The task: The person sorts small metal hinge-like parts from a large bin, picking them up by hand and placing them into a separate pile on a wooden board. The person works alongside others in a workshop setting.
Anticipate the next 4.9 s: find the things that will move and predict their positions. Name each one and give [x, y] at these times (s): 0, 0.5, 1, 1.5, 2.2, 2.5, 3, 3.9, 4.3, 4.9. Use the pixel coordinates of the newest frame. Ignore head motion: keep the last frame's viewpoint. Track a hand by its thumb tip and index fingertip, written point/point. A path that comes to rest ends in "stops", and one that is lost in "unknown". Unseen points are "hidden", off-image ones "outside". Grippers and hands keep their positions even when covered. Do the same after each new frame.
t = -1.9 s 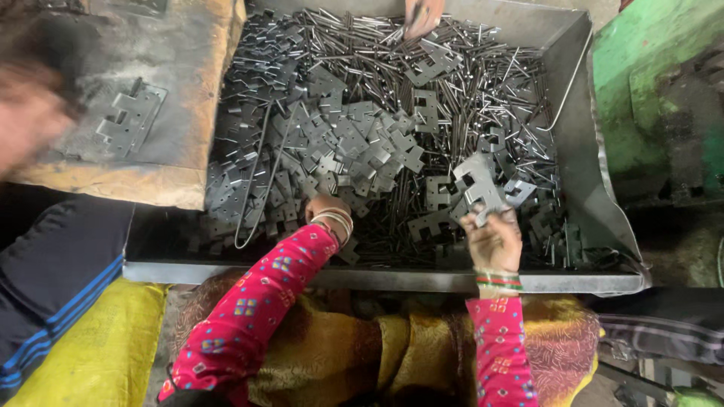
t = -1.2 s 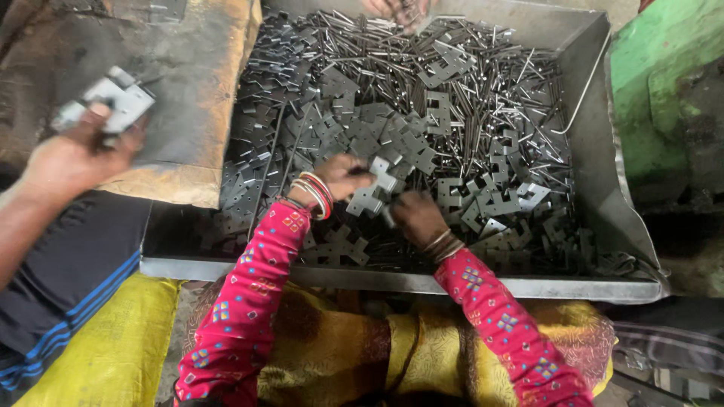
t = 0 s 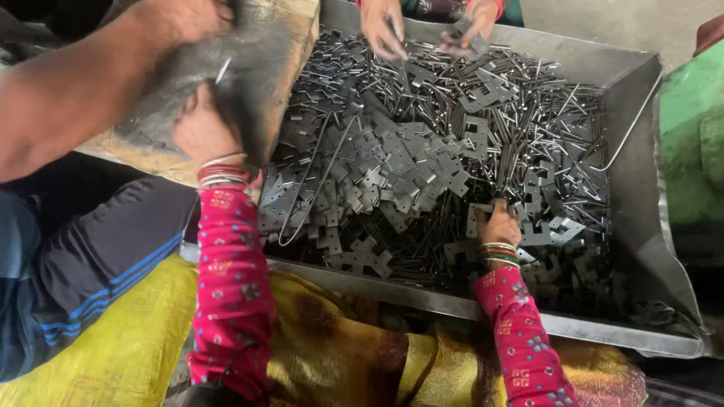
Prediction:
notched metal hinge leaf: [484, 219] [499, 217] [494, 222] [477, 228] [455, 236] [446, 185] [209, 104] [255, 90] [255, 90] hidden
tabbed metal hinge leaf: hidden hidden [420, 225] [418, 208] [449, 236] [434, 192] [198, 104] [219, 85] [219, 85] hidden
notched metal hinge leaf: hidden hidden hidden hidden hidden hidden [484, 232] [453, 253] [495, 246] [450, 235]
tabbed metal hinge leaf: hidden hidden hidden hidden hidden hidden hidden [402, 220] [420, 188] [442, 237]
left hand: [220, 105]/[216, 85] [391, 217]/[386, 218] [411, 228]/[409, 215] [408, 200]/[409, 187] [443, 241]/[442, 220] [418, 199]/[423, 182] [211, 109]/[202, 90] [401, 228]/[399, 212] [422, 176]/[422, 177] [441, 250]/[442, 224]
right hand: [476, 212]/[497, 203] [525, 218]/[521, 221] [499, 217]/[481, 209] [423, 219]/[438, 217] [463, 223]/[454, 221] [460, 248]/[465, 232] [482, 238]/[490, 233] [456, 261]/[455, 252] [482, 248]/[479, 244] [454, 230]/[444, 223]

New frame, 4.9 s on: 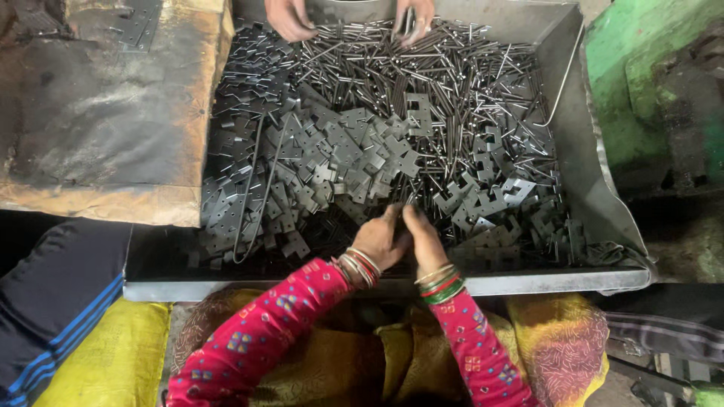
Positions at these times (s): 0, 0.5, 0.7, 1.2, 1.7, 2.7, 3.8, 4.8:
notched metal hinge leaf: [407, 215] [313, 149] [168, 104] [124, 127] [124, 127] hidden hidden hidden
tabbed metal hinge leaf: [398, 219] [305, 147] [159, 104] [100, 127] [100, 127] hidden hidden hidden
notched metal hinge leaf: hidden hidden [465, 193] [472, 179] [393, 222] [408, 204] [64, 126] [64, 126]
tabbed metal hinge leaf: hidden hidden hidden hidden hidden [396, 206] [42, 128] [42, 128]
notched metal hinge leaf: hidden hidden hidden hidden hidden hidden [479, 203] [450, 214]
left hand: [402, 231]/[399, 206] [316, 164]/[315, 159] [169, 126]/[149, 117] [336, 176]/[334, 165] [352, 184]/[348, 172] [399, 213]/[395, 208] [337, 190]/[334, 178] [356, 160]/[353, 140]
right hand: [411, 210]/[402, 204] [441, 202]/[456, 193] [473, 186]/[480, 182] [519, 201]/[524, 185] [395, 228]/[398, 221] [424, 208]/[413, 204] [515, 197]/[475, 191] [451, 194]/[439, 192]

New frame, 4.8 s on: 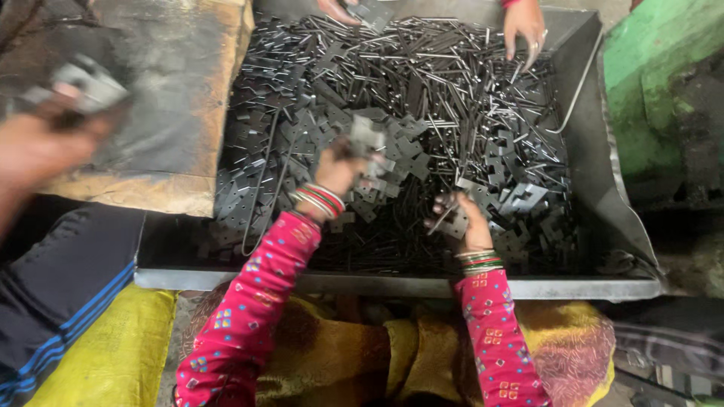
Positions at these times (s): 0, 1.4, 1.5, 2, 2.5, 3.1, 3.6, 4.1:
notched metal hinge leaf: [455, 217] [104, 98] hidden hidden hidden hidden hidden hidden
tabbed metal hinge leaf: [365, 141] [92, 97] hidden hidden hidden hidden hidden hidden
notched metal hinge leaf: hidden [568, 187] [582, 217] [539, 201] [411, 209] [291, 173] [158, 133] [158, 133]
tabbed metal hinge leaf: hidden hidden hidden [377, 207] [403, 212] [273, 173] [136, 133] [136, 133]
notched metal hinge leaf: hidden hidden hidden hidden hidden hidden [547, 216] [465, 205]
left hand: [366, 160]/[363, 140] [346, 190]/[344, 187] [344, 187]/[341, 182] [372, 202]/[374, 193] [405, 218]/[401, 202] [209, 117]/[158, 96] [372, 218]/[370, 215] [396, 216]/[395, 214]
right hand: [457, 197]/[445, 195] [571, 216]/[561, 198] [572, 218]/[560, 199] [528, 194]/[527, 197] [418, 202]/[416, 197] [441, 257]/[442, 241] [585, 208]/[541, 196] [458, 208]/[472, 206]

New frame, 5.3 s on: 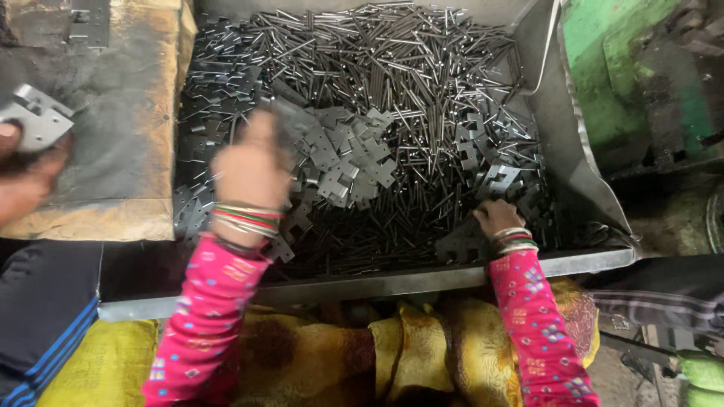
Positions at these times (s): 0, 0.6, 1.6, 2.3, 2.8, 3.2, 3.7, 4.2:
notched metal hinge leaf: [288, 119] [87, 158] [87, 158] [87, 158] hidden hidden hidden hidden
tabbed metal hinge leaf: [277, 119] [63, 159] [63, 159] [63, 159] hidden hidden hidden hidden
notched metal hinge leaf: hidden [445, 193] [451, 167] [397, 212] [179, 86] [95, 137] [95, 137] hidden
tabbed metal hinge leaf: hidden hidden [363, 196] [389, 217] [171, 91] [73, 140] [73, 140] hidden
notched metal hinge leaf: hidden hidden hidden hidden hidden [444, 220] [527, 192] [455, 167]
left hand: [271, 159]/[267, 130] [222, 121]/[213, 119] [353, 185]/[358, 176] [388, 240]/[386, 203] [177, 131]/[165, 116] [229, 146]/[212, 124] [372, 191]/[377, 174] [321, 166]/[320, 155]
right hand: [472, 210]/[480, 204] [481, 192]/[475, 193] [437, 172]/[449, 168] [403, 212]/[395, 206] [471, 234]/[476, 217] [455, 217]/[458, 211] [516, 199]/[507, 178] [450, 169]/[458, 164]

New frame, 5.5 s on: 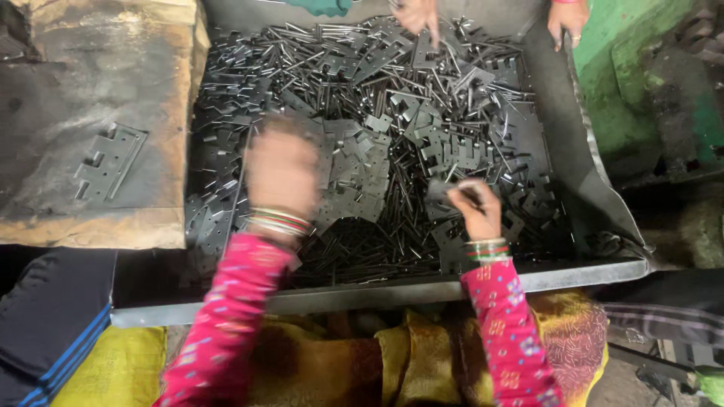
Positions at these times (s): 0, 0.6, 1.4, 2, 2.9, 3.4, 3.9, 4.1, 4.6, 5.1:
notched metal hinge leaf: [450, 192] [410, 199] [328, 173] [113, 150] [113, 150] [113, 150] hidden hidden hidden hidden
tabbed metal hinge leaf: hidden [368, 190] [321, 173] [87, 153] [87, 153] [87, 153] hidden hidden hidden hidden
notched metal hinge leaf: hidden hidden [432, 203] [438, 197] [445, 175] [387, 214] [100, 130] [100, 138] [100, 156] [100, 156]
tabbed metal hinge leaf: hidden hidden hidden hidden [360, 192] [376, 216] [86, 133] [83, 140] [77, 159] [77, 159]
notched metal hinge leaf: hidden hidden hidden hidden hidden hidden [440, 234] [436, 228] [433, 221] [374, 220]
tabbed metal hinge leaf: hidden hidden hidden hidden hidden hidden hidden hidden [344, 217] [342, 193]
left hand: [298, 151]/[295, 139] [361, 186]/[360, 181] [329, 191]/[326, 180] [289, 174]/[276, 153] [343, 168]/[346, 168] [389, 231]/[371, 207] [83, 151]/[69, 134] [155, 142]/[99, 124] [363, 250]/[363, 236] [344, 182]/[335, 173]
right hand: [453, 191]/[458, 186] [404, 205]/[412, 200] [415, 208]/[425, 205] [449, 197]/[462, 195] [431, 172]/[438, 182] [401, 201]/[390, 200] [431, 243]/[446, 231] [426, 234]/[440, 226] [426, 231]/[434, 225] [378, 235]/[384, 227]

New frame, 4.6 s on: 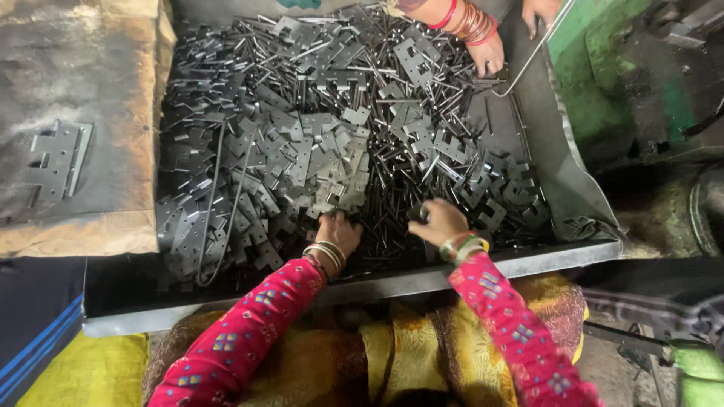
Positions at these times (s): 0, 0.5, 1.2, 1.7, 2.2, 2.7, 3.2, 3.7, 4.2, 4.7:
notched metal hinge leaf: [420, 213] [361, 214] [388, 215] outside outside outside outside outside outside hidden
tabbed metal hinge leaf: [330, 213] [326, 188] [378, 217] outside outside outside outside outside outside hidden
notched metal hinge leaf: hidden hidden hidden [433, 232] [429, 212] [513, 211] [395, 235] [392, 219] [235, 167] outside
tabbed metal hinge leaf: hidden hidden hidden hidden hidden [346, 198] [320, 183] [382, 222] [224, 170] [107, 162]
left hand: [351, 245]/[351, 230] [327, 177]/[318, 168] [381, 225]/[375, 204] outside [307, 179]/[304, 181] [345, 189]/[346, 182] [320, 173]/[317, 162] [406, 237]/[381, 207] [238, 185]/[235, 166] outside
right hand: [413, 224]/[421, 217] [365, 229]/[371, 221] [401, 206]/[389, 202] [439, 245]/[431, 224] [425, 215]/[428, 208] [507, 198]/[498, 184] [406, 248]/[409, 244] [408, 215]/[394, 212] [445, 243]/[459, 225] [440, 234]/[446, 220]

